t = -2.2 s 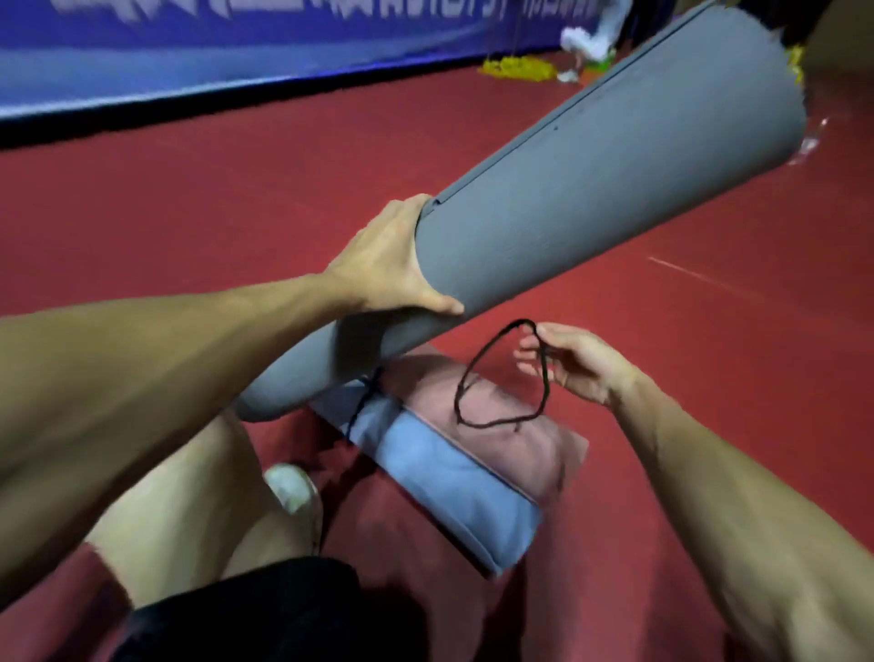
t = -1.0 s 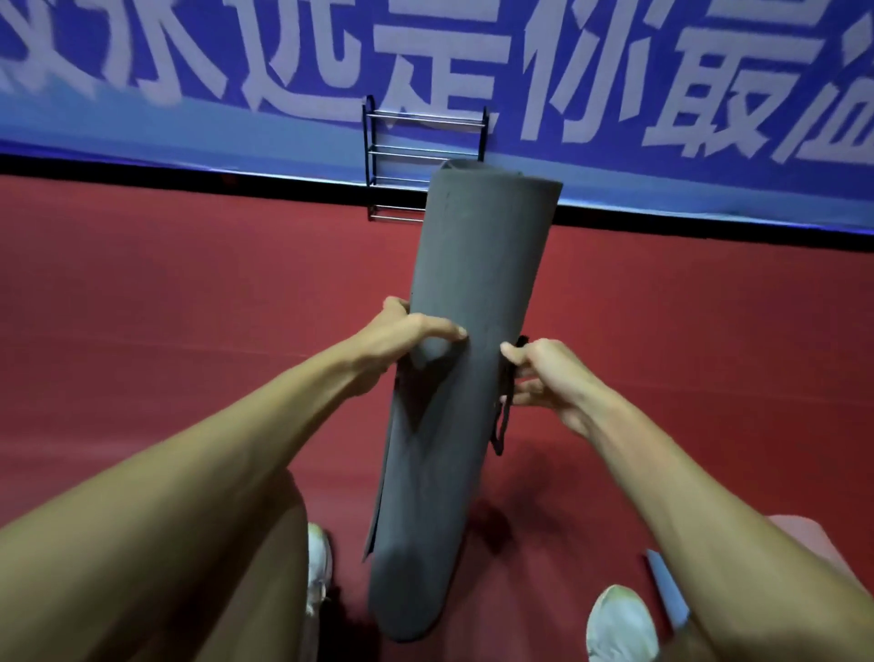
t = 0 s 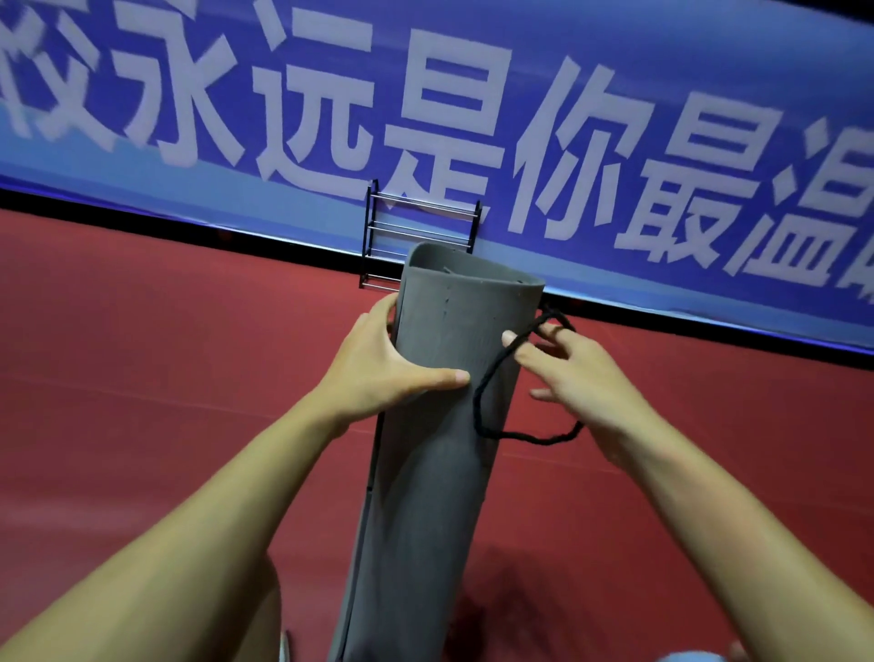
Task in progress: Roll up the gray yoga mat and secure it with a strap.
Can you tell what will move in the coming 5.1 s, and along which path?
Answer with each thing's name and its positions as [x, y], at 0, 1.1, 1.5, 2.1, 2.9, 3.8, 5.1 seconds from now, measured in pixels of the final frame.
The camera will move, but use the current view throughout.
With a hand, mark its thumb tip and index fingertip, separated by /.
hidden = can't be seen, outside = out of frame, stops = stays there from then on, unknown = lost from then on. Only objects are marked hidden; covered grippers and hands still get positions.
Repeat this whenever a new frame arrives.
gray rolled yoga mat: [434, 471] [445, 489] [450, 495] [456, 507] [501, 505] [442, 505] [462, 520]
black loop strap: [526, 379] [482, 314] [478, 296] [495, 368] [566, 424] [480, 457] [487, 516]
left hand: [464, 377]/[427, 298] [400, 302]/[424, 305] [364, 279]/[397, 310] [415, 326]/[419, 278] [461, 342]/[485, 311] [453, 378]/[424, 337] [463, 513]/[453, 422]
right hand: [496, 334]/[501, 321] [463, 327]/[481, 297] [534, 218]/[514, 281] [614, 266]/[522, 286] [567, 438]/[570, 351] [534, 400]/[507, 361] [472, 502]/[499, 424]

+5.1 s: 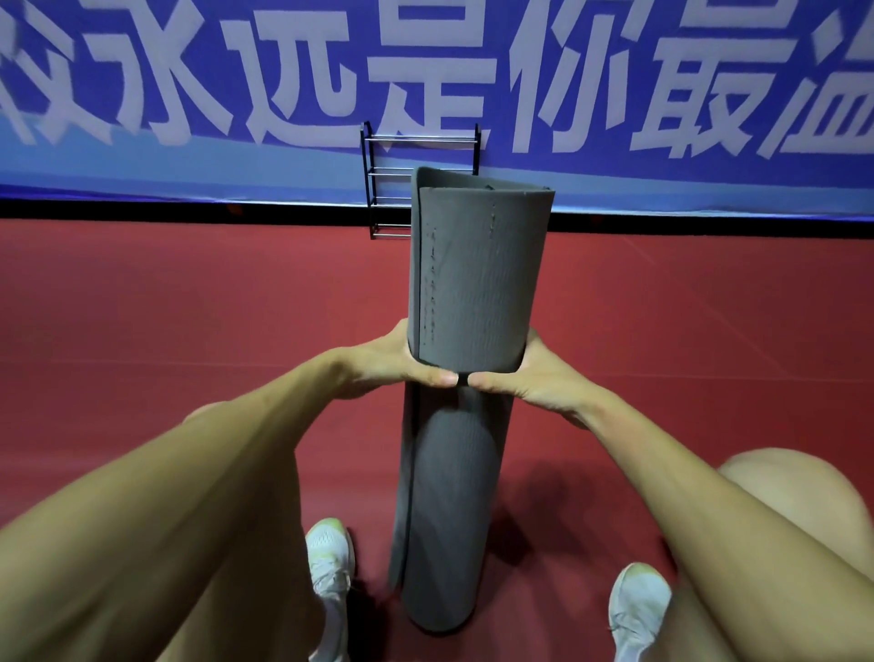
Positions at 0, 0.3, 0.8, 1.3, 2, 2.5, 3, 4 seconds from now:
gray rolled yoga mat: [462, 403] [463, 399] [447, 403] [459, 405] [452, 405] [456, 419] [444, 449] [480, 439]
black loop strap: [463, 378] [464, 375] [447, 395] [453, 415] [445, 451] stops
left hand: [456, 391]/[447, 325] [447, 327]/[435, 298] [443, 396]/[420, 318] [448, 410]/[432, 344] [421, 139]/[430, 200] [428, 171]/[438, 211] [423, 205]/[427, 248] [509, 302]/[466, 219]
right hand: [465, 384]/[491, 322] [488, 347]/[497, 322] [456, 372]/[471, 341] [459, 427]/[473, 355] [525, 135]/[505, 184] [505, 164]/[500, 201] [482, 198]/[474, 234] [540, 233]/[536, 257]

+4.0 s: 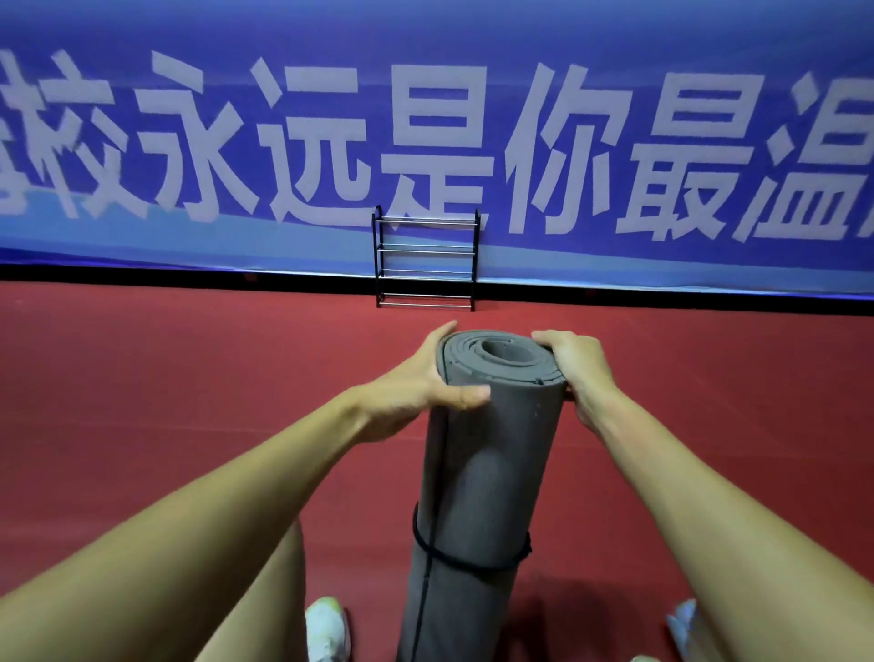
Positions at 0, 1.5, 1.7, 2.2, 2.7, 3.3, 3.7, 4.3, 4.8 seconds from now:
gray rolled yoga mat: [475, 519] [474, 310] [469, 199] outside outside [377, 28] [361, 69] [381, 84] [389, 88]
black loop strap: [468, 564] [472, 328] [469, 221] outside outside outside [356, 49] [378, 72] [386, 73]
left hand: [497, 404]/[464, 324] [469, 267]/[463, 249] [453, 181]/[453, 153] outside outside outside [363, 37]/[359, 47] [383, 68]/[379, 72] [390, 73]/[386, 74]
right hand: [525, 337]/[523, 354] [477, 287]/[490, 276] [464, 188]/[486, 190] outside outside [382, 16]/[399, 9] [374, 59]/[385, 56] [383, 71]/[395, 71] [390, 72]/[401, 72]

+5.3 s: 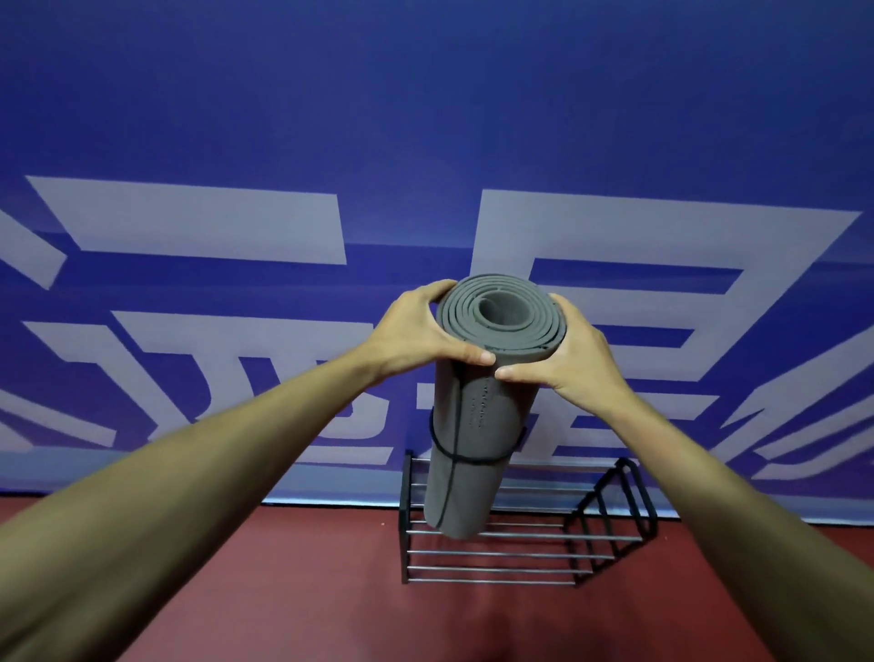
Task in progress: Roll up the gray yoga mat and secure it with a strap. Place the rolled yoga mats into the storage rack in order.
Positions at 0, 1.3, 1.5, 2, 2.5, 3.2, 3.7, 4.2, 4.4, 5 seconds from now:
gray rolled yoga mat: [477, 426] [456, 437] [458, 434] [459, 447] [458, 475] [441, 495] stops
black loop strap: [474, 459] [463, 450] [466, 446] [466, 460] [461, 491] [444, 515] hidden hidden hidden hidden
left hand: [493, 360]/[475, 293] [468, 411]/[449, 355] [471, 407]/[453, 352] [471, 431]/[450, 376] [460, 473]/[447, 426] [442, 508]/[428, 458] [432, 502]/[415, 467] [469, 476]/[469, 477] [478, 504]/[479, 504] outside
right hand: [493, 371]/[524, 298] [468, 418]/[490, 364] [471, 415]/[493, 359] [474, 438]/[499, 372] [467, 482]/[486, 420] [443, 509]/[461, 456] [463, 502]/[470, 460] [494, 486]/[491, 475] [525, 517]/[523, 508] outside

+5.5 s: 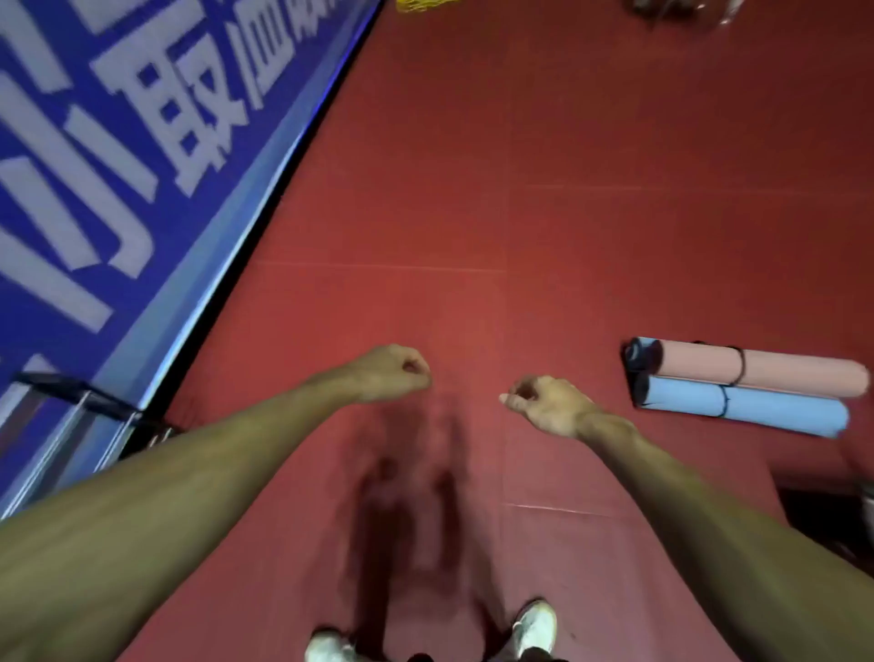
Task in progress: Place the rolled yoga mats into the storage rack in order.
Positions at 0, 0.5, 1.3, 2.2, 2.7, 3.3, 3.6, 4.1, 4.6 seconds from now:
pink rolled yoga mat: [754, 369] [754, 369] [754, 369] [733, 372] [752, 358] [767, 251] [781, 203] [744, 173] [715, 280]
left hand: [427, 384]/[429, 382] [739, 329]/[725, 324] [770, 229]/[755, 237] [654, 341]/[654, 343] [657, 327]/[661, 329] [778, 185]/[771, 192] [826, 101]/[806, 110] [777, 107]/[716, 75] [622, 207]/[472, 177]
right hand: [497, 394]/[508, 403] [809, 364]/[811, 370] [805, 269]/[801, 274] [662, 360]/[662, 336] [692, 352]/[683, 321] [809, 211]/[813, 187] [835, 145]/[814, 116] [776, 123]/[723, 65] [621, 216]/[514, 123]

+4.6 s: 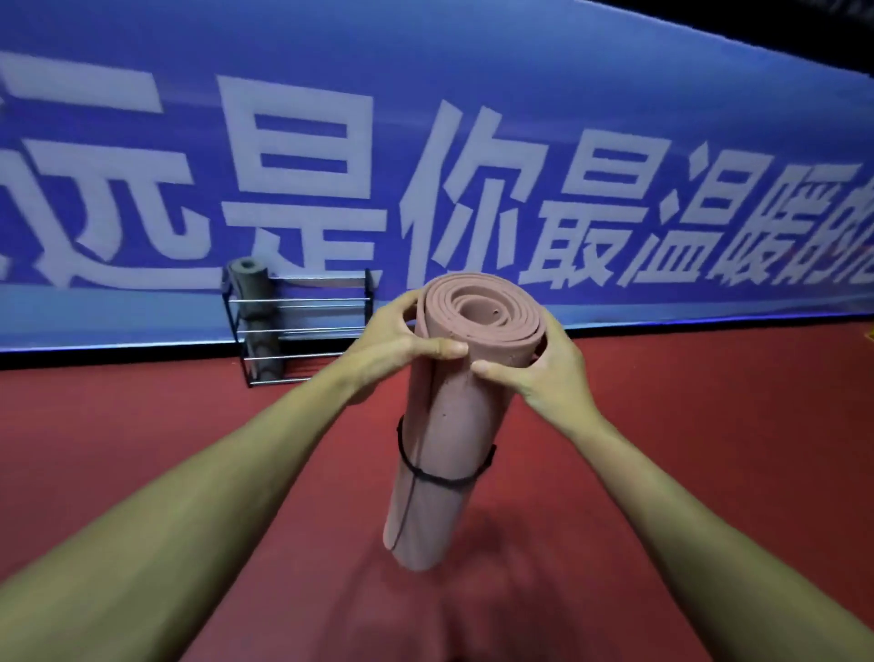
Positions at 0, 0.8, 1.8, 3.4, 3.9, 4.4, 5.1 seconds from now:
pink rolled yoga mat: [449, 430] [366, 235] [286, 161] [278, 213] [282, 242] [286, 266] [281, 244]
left hand: [468, 355]/[453, 291] [351, 222]/[336, 192] [285, 157]/[277, 138] [279, 215]/[276, 214] unknown
right hand: [471, 365]/[509, 301] [357, 223]/[363, 183] [290, 156]/[299, 136] [279, 226]/[292, 212] unknown

